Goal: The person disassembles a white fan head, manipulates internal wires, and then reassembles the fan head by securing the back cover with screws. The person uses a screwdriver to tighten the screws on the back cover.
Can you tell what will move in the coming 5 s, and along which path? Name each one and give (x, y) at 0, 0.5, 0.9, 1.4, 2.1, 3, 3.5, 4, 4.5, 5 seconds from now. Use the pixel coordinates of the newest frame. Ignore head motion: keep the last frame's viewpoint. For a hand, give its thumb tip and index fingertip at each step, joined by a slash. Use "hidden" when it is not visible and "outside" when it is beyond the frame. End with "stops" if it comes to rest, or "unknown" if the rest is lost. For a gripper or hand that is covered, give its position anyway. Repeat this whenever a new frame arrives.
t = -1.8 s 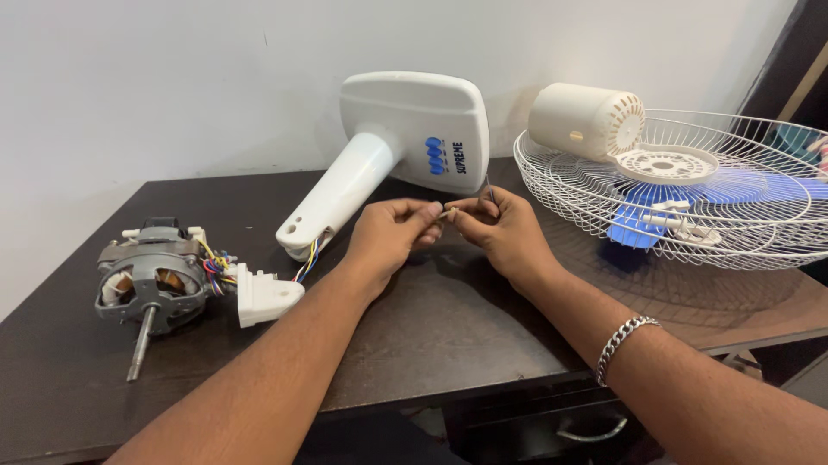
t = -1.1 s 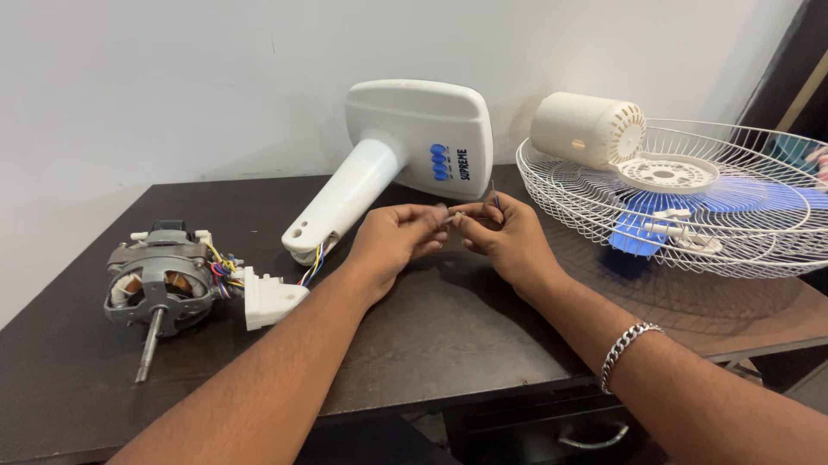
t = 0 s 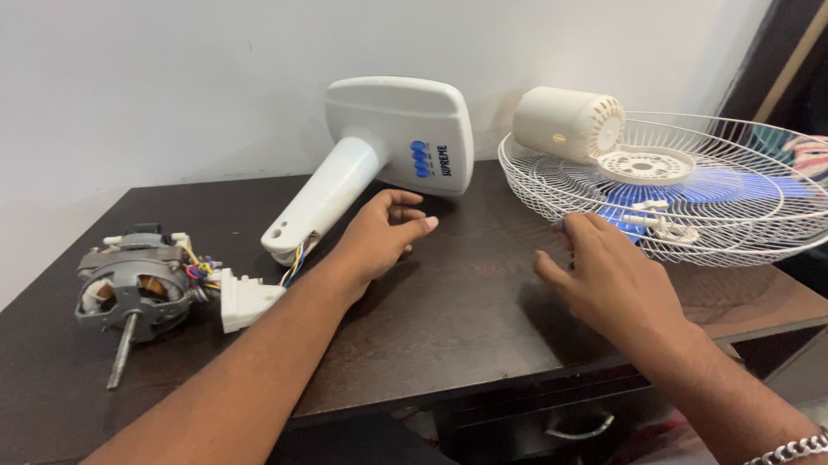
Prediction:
white fan stand with black base plate: (388, 143) (388, 143) (394, 150) (402, 149) (416, 215) (369, 254) (355, 274) (359, 223) (357, 200) (372, 204)
fan motor with white bracket: (137, 287) (137, 287) (179, 275) (212, 229) (252, 202) (283, 190) hidden hidden hidden hidden
small blue screwdriver: (561, 226) (500, 146) (501, 108) (489, 98) (494, 183) (466, 159) (500, 183) (486, 164) (458, 161) (381, 187)
left hand: (431, 222)/(417, 206) (241, 251)/(178, 215) (247, 267)/(225, 211) (246, 232)/(188, 179) (263, 201)/(230, 166) (246, 215)/(202, 197) (347, 217)/(331, 175) (205, 108)/(294, 138) (292, 211)/(279, 184) (297, 202)/(304, 188)
right hand: (542, 257)/(571, 245) (452, 200)/(491, 163) (443, 168)/(498, 123) (447, 152)/(485, 117) (406, 257)/(471, 192) (414, 230)/(449, 170) (422, 279)/(470, 192) (411, 236)/(466, 178) (461, 170)/(454, 190) (394, 182)/(375, 214)

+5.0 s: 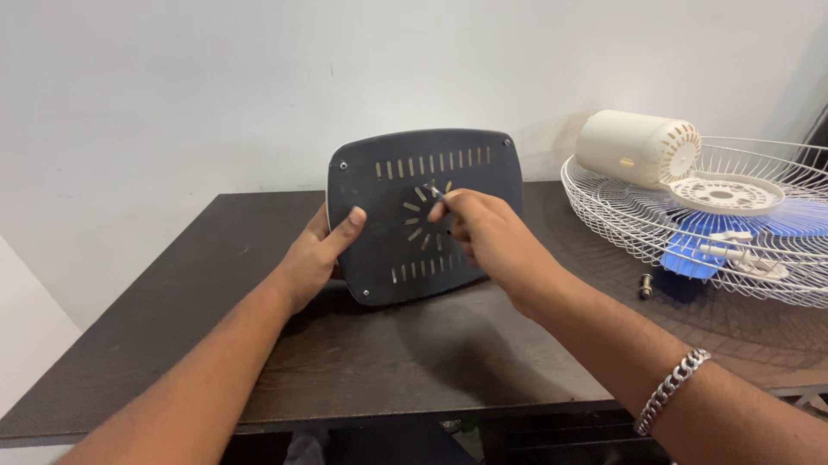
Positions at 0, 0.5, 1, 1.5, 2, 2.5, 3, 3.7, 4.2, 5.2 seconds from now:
small blue screwdriver: (441, 199) (362, 179) (362, 176) (364, 174) (359, 176) (356, 174) (353, 171) (369, 174) (355, 145) (396, 179)
left hand: (361, 209)/(363, 195) (368, 223)/(356, 181) (368, 223)/(355, 181) (368, 221)/(354, 182) (368, 222)/(356, 182) (369, 223)/(351, 181) (368, 223)/(354, 185) (356, 202)/(358, 182) (373, 205)/(374, 186) outside
right hand: (454, 195)/(434, 225) (367, 181)/(352, 203) (375, 179)/(356, 200) (374, 177)/(360, 199) (371, 181)/(356, 204) (362, 175)/(373, 184) (368, 170)/(384, 197) (380, 172)/(399, 171) (365, 147)/(387, 154) (393, 179)/(413, 189)

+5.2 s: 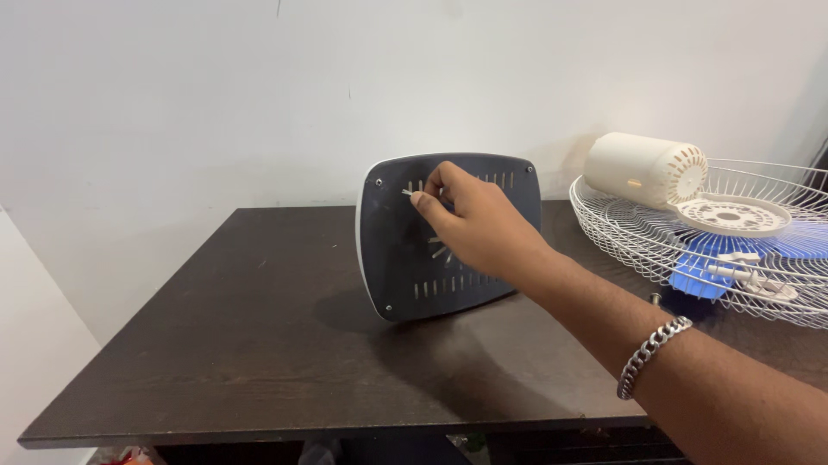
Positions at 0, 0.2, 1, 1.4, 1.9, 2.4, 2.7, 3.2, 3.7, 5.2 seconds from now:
small blue screwdriver: (417, 195) (413, 199) (396, 187) (386, 193) (385, 200) (384, 204) (385, 202) (385, 203) (384, 204) (395, 186)
left hand: (276, 23)/outside (287, 30)/outside (374, 179)/(353, 120) (361, 201)/(362, 161) (357, 205)/(364, 164) (357, 201)/(360, 163) (358, 205)/(359, 163) (356, 206)/(357, 163) (356, 207)/(357, 166) (380, 215)/(369, 169)
right hand: (415, 194)/(432, 204) (414, 201)/(431, 206) (402, 187)/(384, 213) (396, 197)/(377, 224) (391, 201)/(375, 229) (389, 204)/(369, 227) (391, 198)/(368, 223) (389, 200)/(370, 224) (389, 201)/(371, 228) (400, 191)/(405, 203)

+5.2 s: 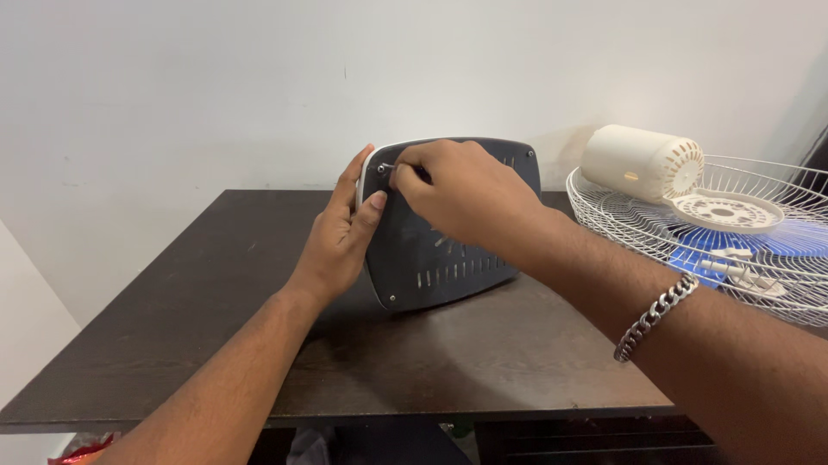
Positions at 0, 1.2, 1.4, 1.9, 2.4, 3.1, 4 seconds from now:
left hand: (378, 198)/(367, 151) (391, 179)/(389, 157) (380, 178)/(383, 174) (379, 178)/(383, 176) (383, 178)/(381, 178) (383, 179)/(382, 157) (385, 181)/(393, 168)
right hand: (400, 172)/(404, 186) (398, 172)/(420, 182) (394, 168)/(415, 162) (403, 163)/(408, 163) (392, 175)/(379, 164) (386, 174)/(396, 186) (387, 174)/(403, 186)

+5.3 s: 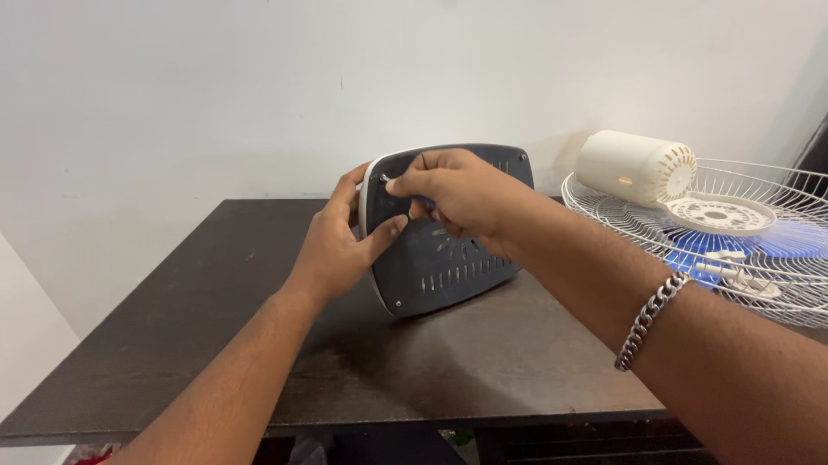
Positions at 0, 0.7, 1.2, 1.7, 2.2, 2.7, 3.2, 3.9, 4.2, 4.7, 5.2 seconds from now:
small blue screwdriver: (411, 194) (392, 195) (392, 195) (392, 192) (393, 194) (389, 188) (386, 186) (395, 179) stops
left hand: (405, 219)/(378, 162) (402, 231)/(387, 196) (402, 237)/(384, 195) (400, 237)/(382, 194) (400, 237)/(382, 196) (402, 237)/(379, 195) (401, 236)/(379, 198) (406, 230)/(375, 200) stops
right hand: (394, 185)/(411, 199) (401, 197)/(383, 219) (399, 196)/(385, 218) (402, 191)/(387, 215) (400, 194)/(385, 213) (396, 186)/(373, 208) (399, 191)/(392, 205) (399, 173)/(417, 184) (407, 179)/(428, 210) (400, 181)/(407, 191) (401, 178)/(405, 201)

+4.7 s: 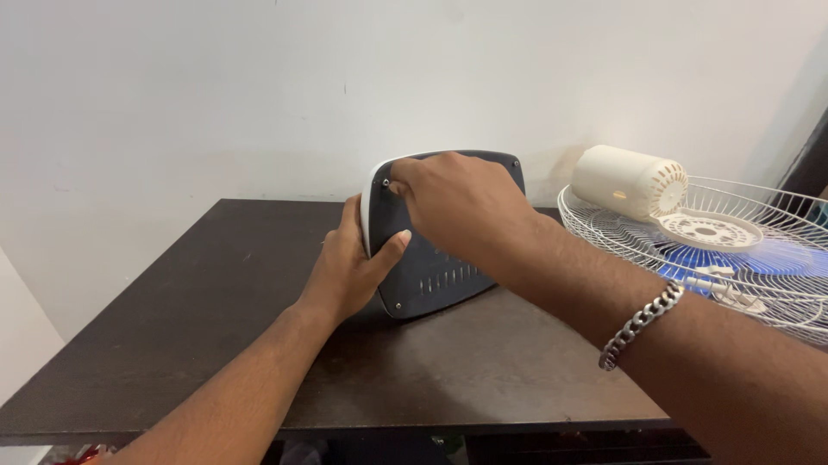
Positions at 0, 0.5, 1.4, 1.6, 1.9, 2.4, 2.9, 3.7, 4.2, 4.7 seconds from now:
right hand: (402, 186)/(408, 196) (404, 184)/(406, 206) (402, 183)/(407, 206) (405, 186)/(408, 210) (405, 183)/(406, 212) (396, 191)/(423, 211) (403, 179)/(430, 222) (399, 185)/(432, 223) (407, 191)/(424, 222) (410, 184)/(412, 193)

